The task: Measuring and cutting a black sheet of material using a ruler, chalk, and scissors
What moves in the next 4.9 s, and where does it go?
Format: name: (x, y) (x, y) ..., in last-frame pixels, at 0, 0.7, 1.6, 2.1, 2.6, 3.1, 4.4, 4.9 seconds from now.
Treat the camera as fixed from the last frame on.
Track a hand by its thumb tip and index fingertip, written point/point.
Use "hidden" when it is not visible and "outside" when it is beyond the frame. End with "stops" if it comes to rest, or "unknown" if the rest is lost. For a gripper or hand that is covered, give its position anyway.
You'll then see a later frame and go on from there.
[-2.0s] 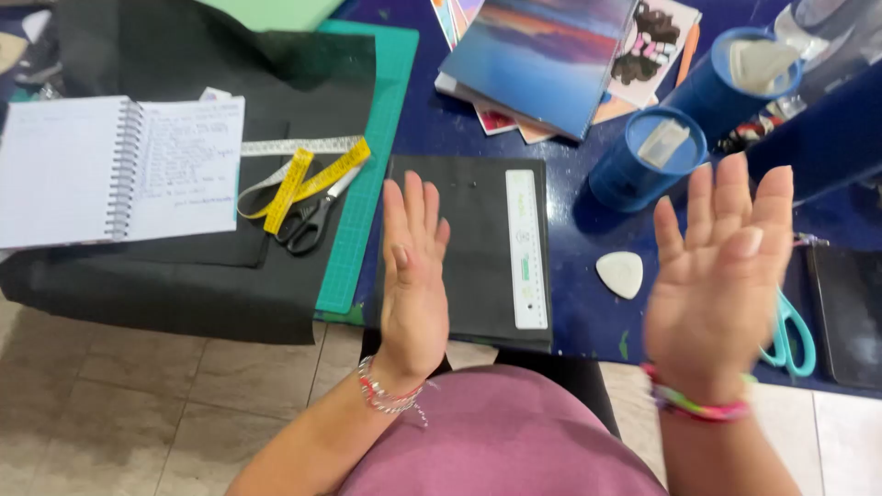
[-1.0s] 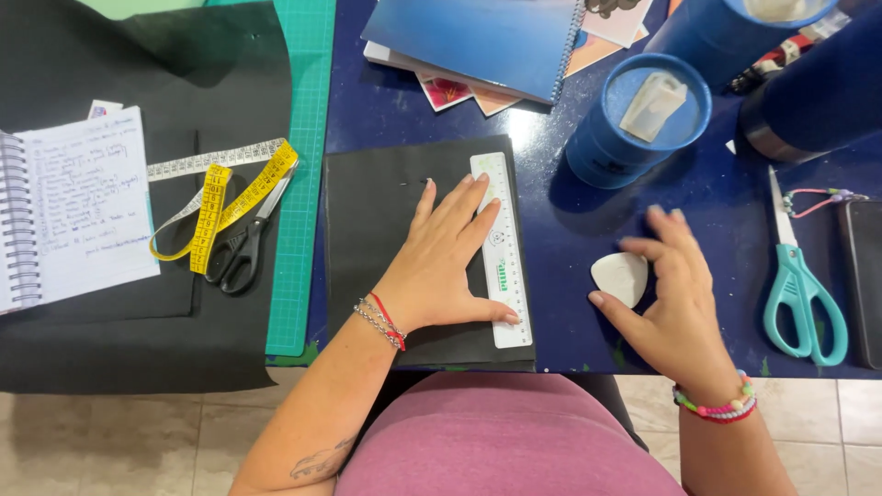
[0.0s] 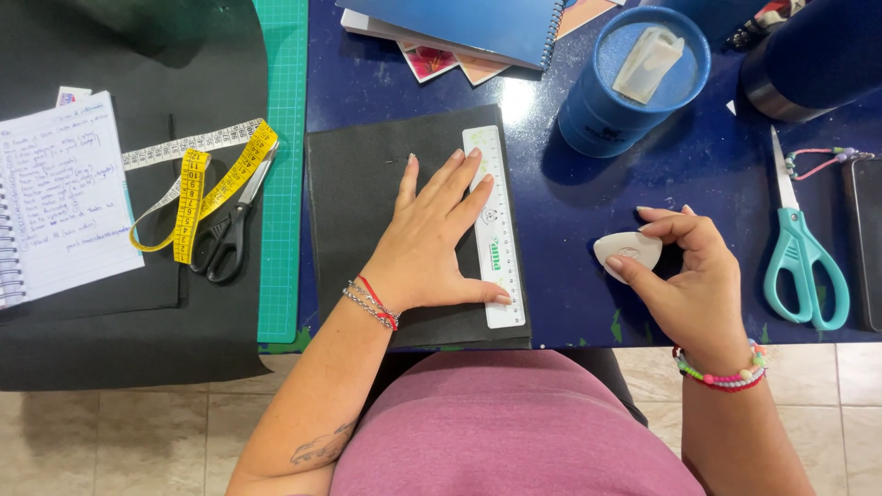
white triangular tailor's chalk: (627, 254) (637, 244) (617, 234) (611, 231) (609, 229) (551, 237) (539, 319) (528, 266)
right hand: (612, 260)/(651, 235) (638, 240)/(655, 230) (597, 247)/(630, 216) (593, 248)/(620, 212) (591, 248)/(615, 208) (542, 237)/(553, 210) (530, 312)/(536, 291) (522, 261)/(525, 240)

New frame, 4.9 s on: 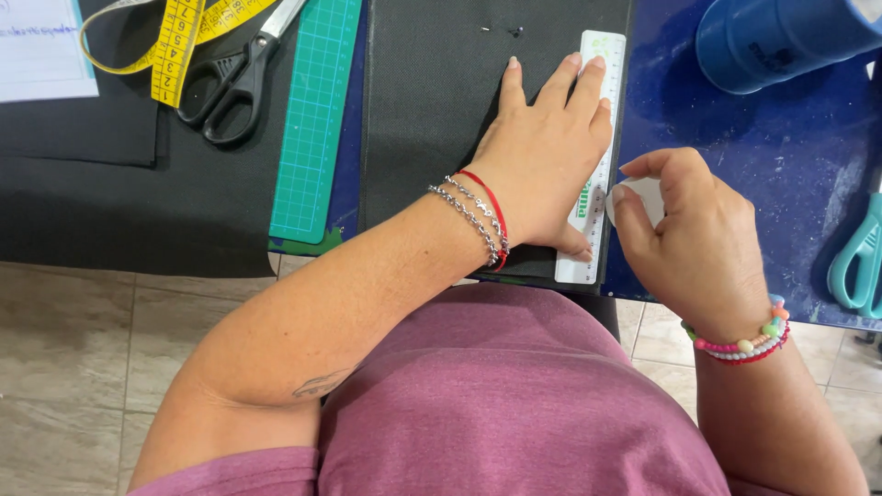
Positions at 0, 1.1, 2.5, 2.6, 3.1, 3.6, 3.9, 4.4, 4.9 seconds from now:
white plastic ruler: (598, 165) (600, 160) (600, 163) (601, 163) (599, 162) (593, 169) (596, 172) (598, 236) (264, 126)
white triangular tailor's chalk: (637, 203) (633, 248) (645, 136) (649, 110) (632, 263) (746, 195) stops
teal-handled scissors: outside outside outside outside outside outside outside (874, 263) (840, 320)
left hand: (579, 259)/(604, 98) (582, 259)/(605, 100) (580, 263)/(610, 103) (581, 263)/(610, 105) (582, 259)/(604, 100) (582, 260)/(605, 104) (564, 279)/(602, 168) (541, 309)/(548, 316) (270, 236)/(276, 226)
right hand: (627, 195)/(636, 172) (617, 245)/(629, 225) (631, 130)/(633, 116) (636, 105)/(637, 94) (629, 243)/(630, 226) (804, 212)/(851, 178) (859, 292)/(877, 260) (858, 336)/(860, 341) (773, 364)/(779, 324)

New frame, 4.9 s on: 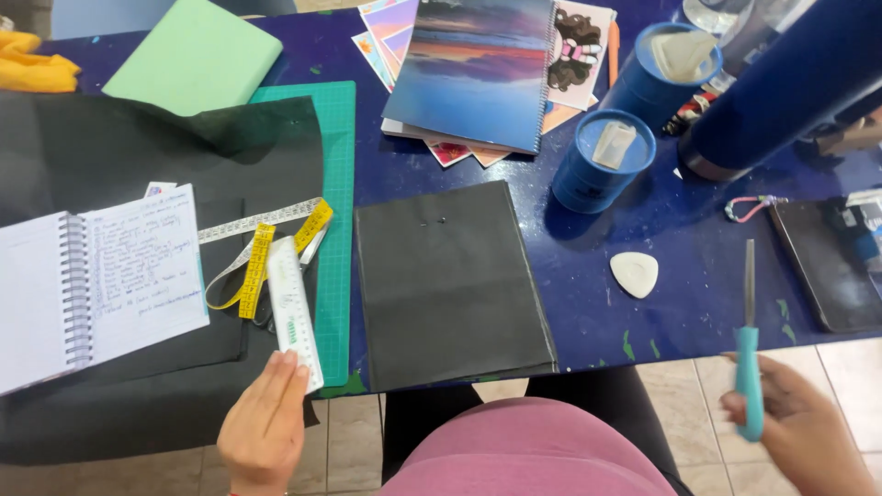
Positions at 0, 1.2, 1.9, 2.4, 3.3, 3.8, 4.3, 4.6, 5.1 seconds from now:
teal-handled scissors: (748, 344) (651, 466) (631, 457) (581, 436) (573, 422) (572, 413) stops
left hand: (302, 381)/(305, 372) (530, 384)/(527, 350) (537, 385)/(528, 351) (533, 375)/(539, 351) (542, 375)/(548, 366) stops
right hand: (734, 400)/(731, 364) (690, 494)/(625, 493) (662, 490)/(608, 485) (582, 475)/(562, 457) (571, 449)/(553, 442) (572, 446)/(555, 437) stops

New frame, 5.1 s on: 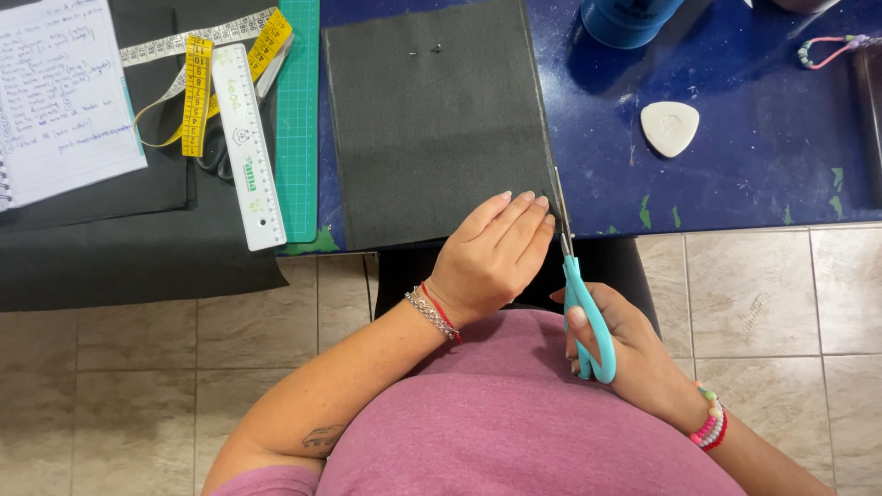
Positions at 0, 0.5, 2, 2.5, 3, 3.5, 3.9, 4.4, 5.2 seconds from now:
left hand: (544, 233)/(549, 222) (545, 232)/(549, 223) (543, 236)/(547, 225) (540, 237)/(546, 227) (542, 213)/(542, 212) (543, 230)/(549, 225) stops
right hand: (569, 310)/(554, 305) (567, 311)/(557, 312) (556, 305)/(551, 310) (558, 305)/(554, 308) (555, 300)/(546, 312) (551, 300)/(547, 327) (552, 295)/(550, 323) (550, 295)/(555, 331) (547, 297)/(554, 332)

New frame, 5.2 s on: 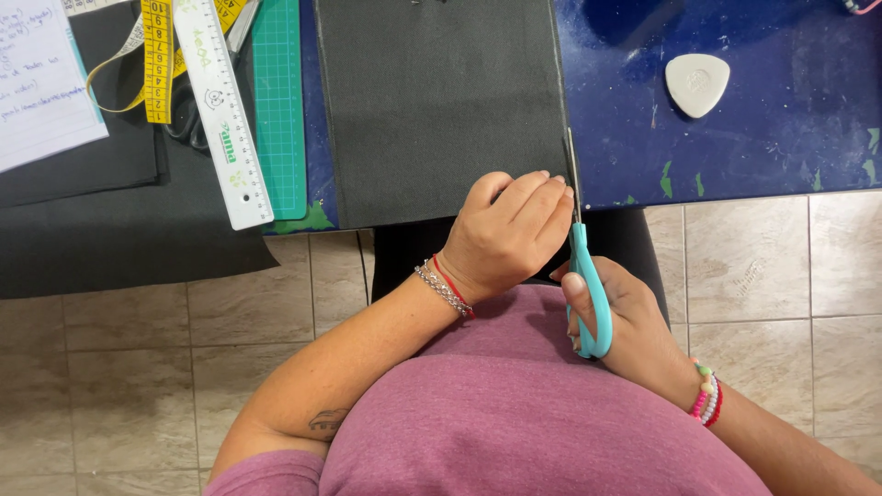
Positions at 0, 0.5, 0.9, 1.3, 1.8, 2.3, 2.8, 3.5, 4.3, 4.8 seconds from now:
teal-handled scissors: (580, 240) (579, 227) (578, 225) (577, 226) (578, 222) (579, 213) (579, 212) (579, 215) (576, 202) (576, 203)
left hand: (565, 203)/(569, 198) (566, 209)/(572, 199) (565, 213)/(570, 199) (562, 214)/(569, 200) (562, 211)/(568, 198) (558, 208)/(567, 195) (555, 208)/(564, 195) (557, 208)/(562, 197) (553, 204)/(567, 197) (545, 203)/(564, 195)
right hand: (561, 274)/(567, 309) (562, 262)/(561, 292) (561, 257)/(559, 292) (559, 258)/(558, 296) (561, 254)/(558, 286) (554, 249)/(554, 271) (556, 248)/(556, 275) (553, 248)/(557, 283) (547, 239)/(564, 266) (547, 243)/(564, 266)

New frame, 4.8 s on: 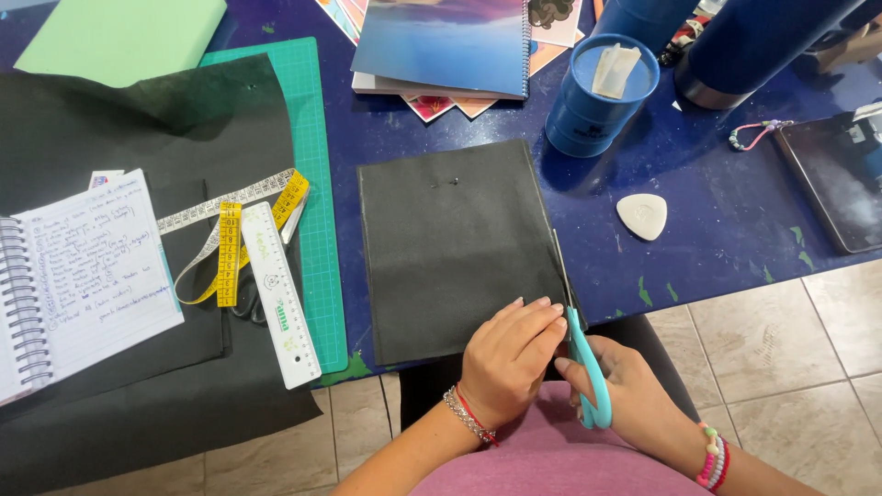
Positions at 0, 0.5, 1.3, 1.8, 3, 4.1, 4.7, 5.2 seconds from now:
left hand: (548, 334)/(563, 325) (547, 339)/(564, 329) (561, 341)/(570, 336) (561, 344)/(570, 338) (559, 343)/(568, 338) (560, 344)/(568, 339) (561, 343)/(568, 337) (563, 360)/(572, 325)

